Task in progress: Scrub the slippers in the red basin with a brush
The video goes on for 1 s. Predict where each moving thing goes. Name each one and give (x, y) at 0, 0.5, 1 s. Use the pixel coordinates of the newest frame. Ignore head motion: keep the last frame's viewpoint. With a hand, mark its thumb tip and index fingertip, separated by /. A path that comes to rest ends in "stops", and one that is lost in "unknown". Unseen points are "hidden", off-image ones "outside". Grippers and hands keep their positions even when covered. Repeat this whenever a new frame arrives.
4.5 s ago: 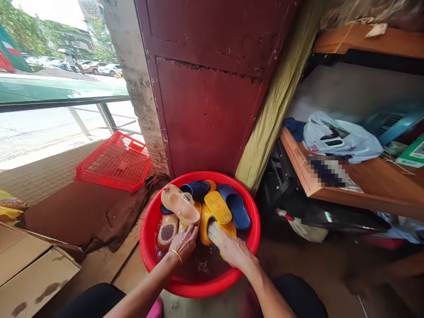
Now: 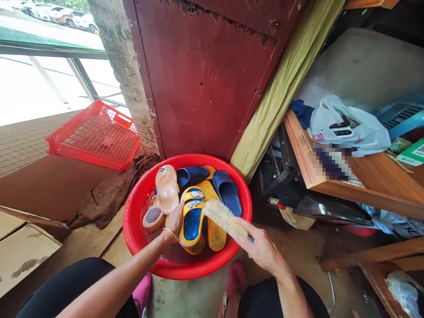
scrub brush with light blue handle: (227, 222) (222, 200) (233, 198)
yellow cartoon slipper with blue insole: hidden (195, 218) (203, 191)
right hand: (239, 235)/(233, 217) (224, 214)/(223, 198) (232, 211)/(241, 195)

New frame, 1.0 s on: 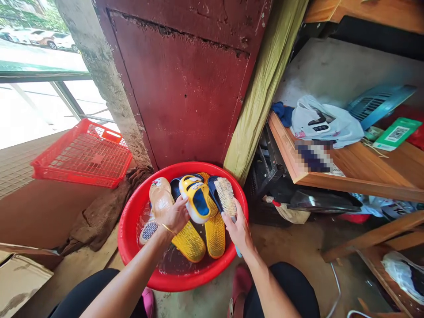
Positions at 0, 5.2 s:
scrub brush with light blue handle: (227, 201) (194, 246)
yellow cartoon slipper with blue insole: (197, 198) (208, 210)
right hand: (227, 214)/(235, 198) (199, 274)/(192, 250)

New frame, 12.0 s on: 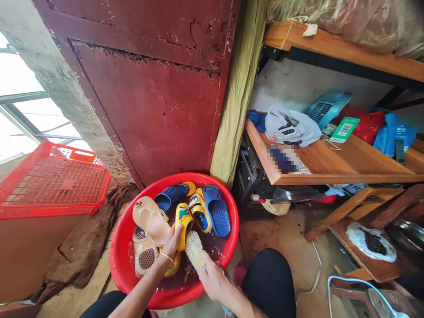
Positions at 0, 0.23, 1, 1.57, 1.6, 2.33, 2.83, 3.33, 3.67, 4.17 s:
scrub brush with light blue handle: (196, 253) (193, 240) (209, 222) (201, 222) (200, 222) (206, 223) (204, 218) (218, 215) (218, 214) (217, 201)
yellow slipper with green cartoon: (182, 223) (180, 224) (174, 216) (169, 210) (168, 210) (188, 217) (178, 216) (180, 224) (182, 230) (179, 227)
right hand: (197, 273)/(195, 259) (196, 257)/(196, 239) (206, 227)/(202, 222) (196, 230)/(198, 223) (196, 230)/(198, 225) (201, 230)/(202, 227) (201, 227)/(208, 217) (216, 223)/(219, 215) (215, 223)/(219, 213) (221, 213)/(220, 197)

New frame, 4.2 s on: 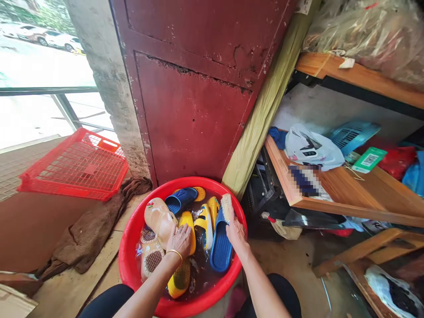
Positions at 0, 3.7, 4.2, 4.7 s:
scrub brush with light blue handle: (228, 212) (196, 232) (195, 249) (196, 227)
yellow slipper with green cartoon: (187, 231) (224, 243) stops
dark blue slipper: (221, 242) (188, 222) (186, 226) (189, 231)
left hand: (187, 241)/(191, 232) (192, 221)/(193, 222) (188, 217)/(191, 218) (189, 221)/(190, 222)
right hand: (230, 225)/(231, 208) (199, 246)/(195, 231) (205, 280)/(200, 259) (197, 239)/(192, 229)

